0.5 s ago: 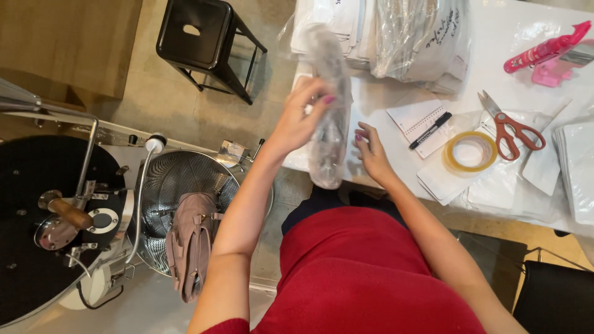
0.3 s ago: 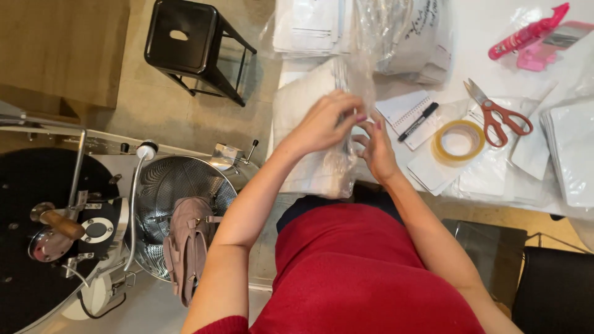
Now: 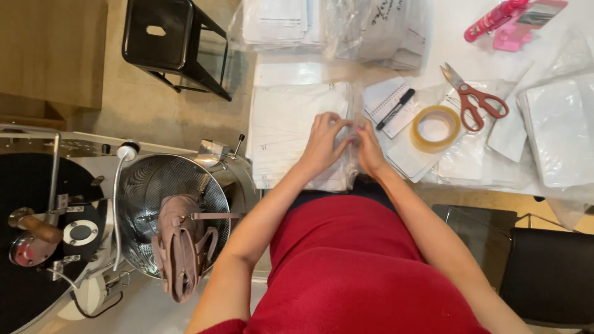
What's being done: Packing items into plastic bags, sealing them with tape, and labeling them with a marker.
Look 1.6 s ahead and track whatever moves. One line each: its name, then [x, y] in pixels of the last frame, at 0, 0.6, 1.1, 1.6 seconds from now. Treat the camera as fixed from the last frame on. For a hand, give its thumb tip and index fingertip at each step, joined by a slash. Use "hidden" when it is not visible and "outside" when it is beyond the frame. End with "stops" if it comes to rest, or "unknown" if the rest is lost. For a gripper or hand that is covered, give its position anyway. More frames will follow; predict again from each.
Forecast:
left hand: [350, 142]/[350, 129] [348, 166]/[342, 148] [346, 167]/[344, 163] [346, 164]/[347, 157]
right hand: [359, 126]/[357, 119] [463, 109]/[467, 104] [451, 108]/[463, 97] [350, 152]/[354, 149]

